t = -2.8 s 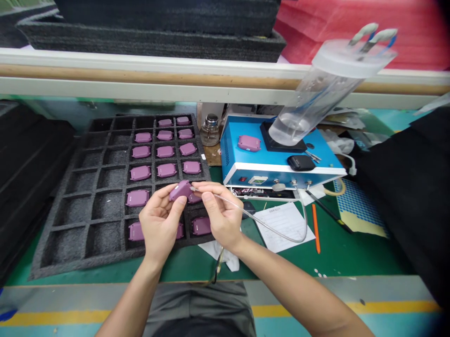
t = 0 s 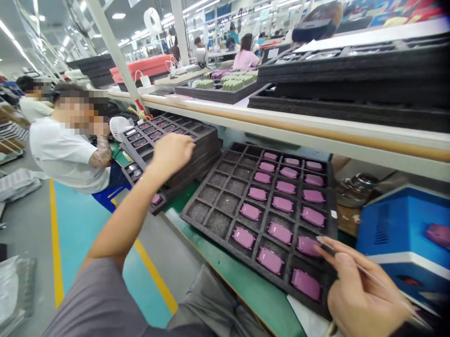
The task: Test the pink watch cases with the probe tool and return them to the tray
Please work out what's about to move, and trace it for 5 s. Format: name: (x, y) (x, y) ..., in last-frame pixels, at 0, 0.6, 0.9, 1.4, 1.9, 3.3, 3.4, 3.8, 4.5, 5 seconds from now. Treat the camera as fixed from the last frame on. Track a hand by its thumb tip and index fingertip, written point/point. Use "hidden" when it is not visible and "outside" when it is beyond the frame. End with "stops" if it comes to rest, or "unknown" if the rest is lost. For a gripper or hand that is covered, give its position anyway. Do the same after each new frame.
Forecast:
probe tool with clear tube: (362, 270) (370, 263) (365, 261) (363, 259) (359, 258) (367, 256) (367, 255) (366, 255) stops
pink watch case: hidden (271, 204) (311, 232) (310, 230) stops
left hand: (202, 152)/(201, 153) (266, 201)/(265, 194) (315, 238)/(307, 227) (319, 241)/(312, 229) (319, 241)/(314, 230) (322, 238)/(311, 223) (321, 238)/(311, 223) (322, 238)/(310, 223) (319, 237)/(310, 224) (317, 239)/(312, 226)
right hand: (340, 252)/(332, 251) (358, 248)/(340, 240) (347, 250)/(338, 240) (344, 249)/(336, 241) (344, 249)/(333, 241) (348, 244)/(336, 237) (348, 244)/(336, 237) (348, 244)/(334, 236) stops

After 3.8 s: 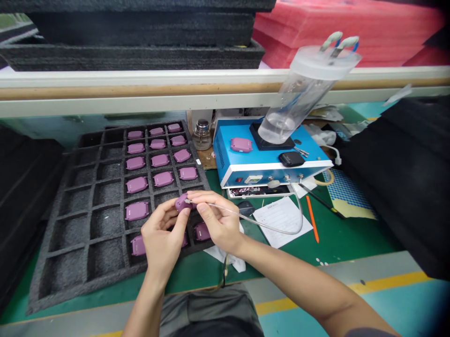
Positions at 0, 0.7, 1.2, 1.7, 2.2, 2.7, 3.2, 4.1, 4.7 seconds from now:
probe tool with clear tube: (210, 205) (210, 205) (209, 206) (209, 205) (210, 205) (209, 205) (210, 204) (209, 224) (213, 222)
pink watch case: (183, 202) (183, 202) (184, 204) (184, 203) (184, 203) (183, 203) (185, 202) (106, 261) (106, 261)
left hand: (190, 208)/(181, 200) (190, 209)/(182, 200) (190, 211)/(183, 202) (190, 210)/(182, 201) (190, 210)/(182, 201) (189, 210)/(182, 201) (190, 209)/(183, 200) outside outside
right hand: (200, 205)/(190, 205) (199, 205)/(191, 205) (200, 206)/(191, 206) (199, 205)/(191, 205) (199, 205)/(190, 206) (199, 205)/(191, 206) (199, 204)/(190, 205) (195, 223)/(196, 221) (197, 221)/(195, 220)

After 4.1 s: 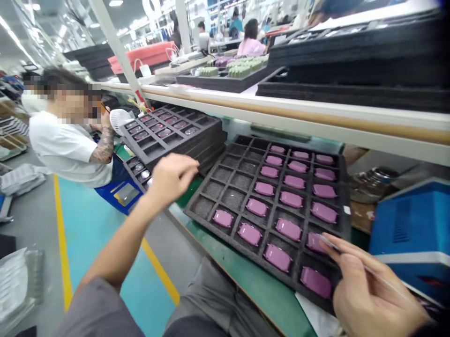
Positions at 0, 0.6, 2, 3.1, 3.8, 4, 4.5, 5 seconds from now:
probe tool with clear tube: (366, 268) (372, 271) (381, 255) (386, 253) (399, 254) (397, 253) (394, 252) (394, 252)
pink watch case: hidden hidden (318, 229) (317, 224) (315, 218) stops
left hand: (196, 169)/(198, 167) (168, 116)/(167, 123) (320, 234)/(318, 221) (321, 232)/(320, 217) (323, 226)/(317, 211) stops
right hand: (346, 252)/(335, 250) (346, 252)/(335, 248) (363, 247)/(353, 237) (367, 242)/(353, 235) (378, 236)/(354, 229) (376, 236)/(356, 229) (372, 237)/(355, 229) (370, 237)/(356, 227)

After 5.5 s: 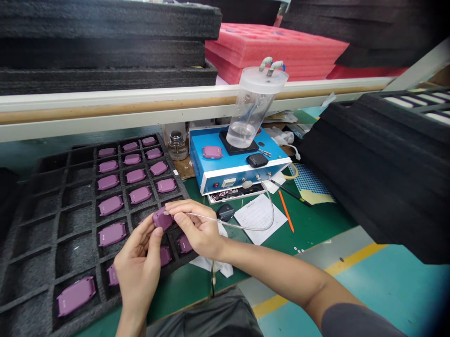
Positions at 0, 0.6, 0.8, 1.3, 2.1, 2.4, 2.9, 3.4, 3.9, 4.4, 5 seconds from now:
probe tool with clear tube: (189, 213) (193, 222) (190, 228) (188, 237) (190, 222) (187, 224) (187, 223) (186, 221) (189, 215) stops
pink watch case: (162, 219) (161, 226) (83, 254) (78, 256) stops
left hand: (161, 227)/(155, 215) (142, 239)/(148, 221) (72, 260)/(95, 242) outside (165, 229)/(161, 221) (167, 230)/(162, 222) (167, 230)/(162, 221) (167, 230)/(162, 220) (167, 225)/(156, 214) stops
right hand: (176, 216)/(168, 216) (183, 222)/(174, 225) (181, 228)/(176, 229) (171, 241)/(176, 236) (182, 224)/(174, 226) (179, 224)/(171, 226) (179, 223)/(171, 225) (178, 222)/(169, 223) (175, 216)/(167, 217) stops

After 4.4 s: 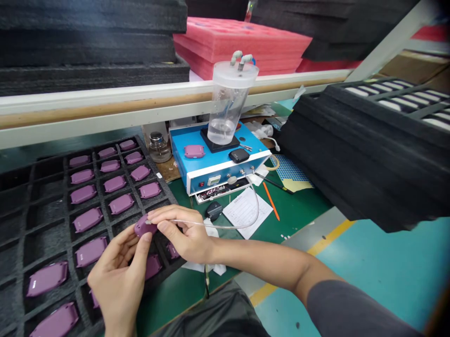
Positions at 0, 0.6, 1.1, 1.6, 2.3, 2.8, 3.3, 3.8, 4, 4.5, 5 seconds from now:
probe tool with clear tube: (174, 222) (175, 221) (173, 222) (173, 222) (171, 223) (179, 234) (176, 241) (176, 241) (173, 239) (175, 229) (173, 228)
pink watch case: (145, 227) (145, 226) (145, 226) (145, 227) (145, 228) (130, 237) (53, 247) stops
left hand: (152, 234)/(137, 223) (150, 234)/(136, 224) (151, 233)/(139, 224) (151, 235)/(139, 226) (150, 235)/(139, 227) (113, 248)/(111, 228) outside unknown
right hand: (158, 224)/(150, 229) (158, 223)/(151, 231) (158, 224)/(150, 230) (158, 223)/(150, 230) (157, 226)/(149, 230) (167, 236)/(157, 239) (164, 244)/(161, 246) (163, 245)/(160, 247) (163, 241)/(156, 246) (166, 230)/(157, 233) (164, 230)/(155, 233)

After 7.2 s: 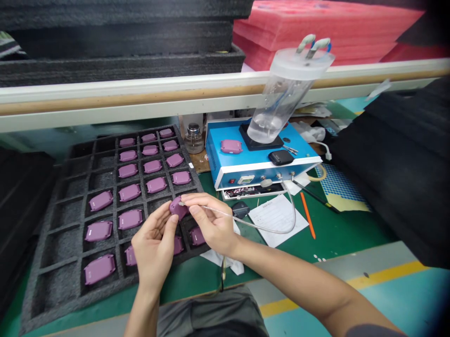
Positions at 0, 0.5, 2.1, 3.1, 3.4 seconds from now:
probe tool with clear tube: (204, 207) (205, 207) (207, 218) (202, 227) (205, 218)
pink watch case: (179, 208) (178, 207) (166, 213) (92, 200) (92, 200)
left hand: (178, 214)/(170, 202) (177, 215)/(170, 203) (157, 217)/(162, 202) unknown
right hand: (192, 207)/(183, 207) (192, 207)/(183, 207) (195, 218)/(188, 218) (189, 228)/(187, 227) (192, 217)/(187, 215)

